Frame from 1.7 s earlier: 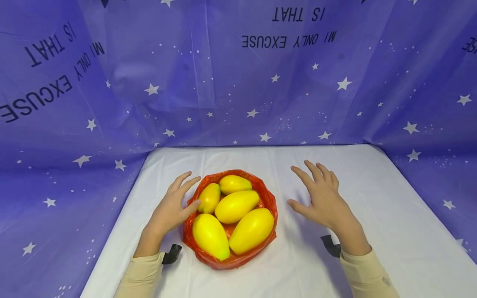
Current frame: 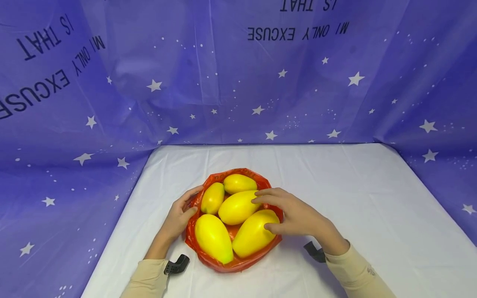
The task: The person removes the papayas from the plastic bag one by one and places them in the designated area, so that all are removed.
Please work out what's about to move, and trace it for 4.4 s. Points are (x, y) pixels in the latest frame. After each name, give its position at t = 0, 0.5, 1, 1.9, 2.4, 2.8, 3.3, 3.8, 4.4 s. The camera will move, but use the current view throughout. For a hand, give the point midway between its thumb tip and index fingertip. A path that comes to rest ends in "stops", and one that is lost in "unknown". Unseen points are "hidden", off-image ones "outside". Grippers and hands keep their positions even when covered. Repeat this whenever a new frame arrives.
large yellow papaya: (256, 233) (256, 234) (256, 235) (258, 232) (267, 214) (272, 201) (284, 186) (294, 181) (307, 183)
right hand: (259, 215) (256, 229) (256, 236) (260, 232) (268, 215) (275, 202) (286, 187) (297, 178) (312, 180)

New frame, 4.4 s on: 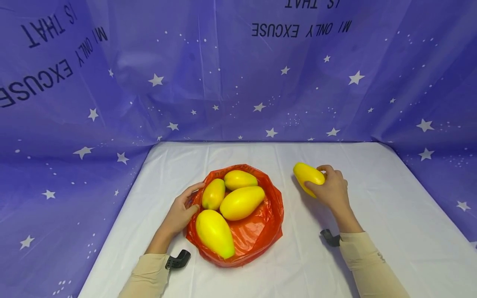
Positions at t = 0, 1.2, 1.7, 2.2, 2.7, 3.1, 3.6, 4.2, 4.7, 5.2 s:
large yellow papaya: (242, 203) (242, 203) (242, 203) (242, 203) (242, 207) (251, 211) (252, 212) (255, 213) (255, 213) (257, 210)
right hand: (313, 177) (306, 172) (273, 179) (246, 194) (240, 207) (244, 209) (244, 212) (252, 212) (254, 215) (257, 211)

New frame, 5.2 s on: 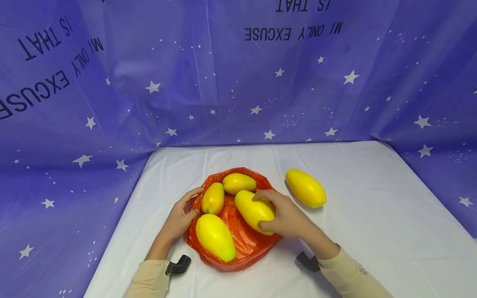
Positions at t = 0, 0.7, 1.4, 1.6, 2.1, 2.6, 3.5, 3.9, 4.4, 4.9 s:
large yellow papaya: (256, 212) (273, 195) (308, 173) (318, 170) (330, 171) (331, 175) (329, 180) stops
right hand: (256, 213) (274, 195) (309, 171) (319, 168) (332, 167) (333, 171) (331, 175) (320, 168) (275, 185) (240, 202)

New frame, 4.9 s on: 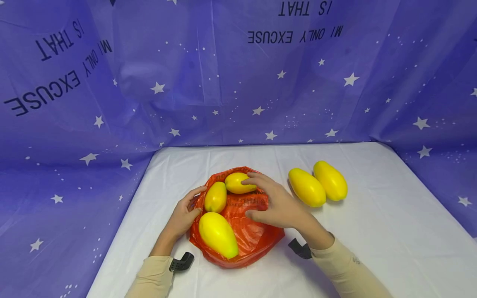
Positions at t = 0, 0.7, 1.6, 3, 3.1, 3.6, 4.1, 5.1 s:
large yellow papaya with green tip: (218, 235) (218, 236) (218, 236) (230, 227) (232, 225) (244, 215) (268, 191) (314, 170)
right hand: (243, 200) (210, 234) (211, 243) (226, 229) (228, 227) (240, 217) (266, 192) (315, 166)

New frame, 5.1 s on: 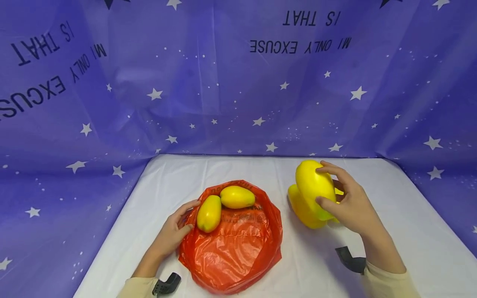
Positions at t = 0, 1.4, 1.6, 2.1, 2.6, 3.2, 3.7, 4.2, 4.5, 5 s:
large yellow papaya with green tip: (316, 190) (363, 187) (364, 191) (362, 198) (360, 204) stops
right hand: (317, 186) (369, 179) (370, 182) (367, 189) (361, 195) (363, 192) (369, 187) (358, 181) (341, 181) (308, 181)

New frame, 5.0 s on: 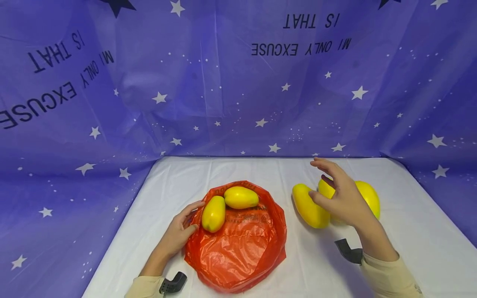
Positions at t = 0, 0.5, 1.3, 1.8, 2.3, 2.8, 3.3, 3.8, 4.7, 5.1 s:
small yellow papaya: (241, 197) (241, 197) (241, 197) (240, 198) (239, 198) (238, 206) (239, 210) (241, 210) (250, 207) (259, 205)
right hand: (311, 179) (285, 180) (245, 179) (240, 190) (236, 194) (231, 206) (231, 210) (233, 209) (243, 209) (251, 207)

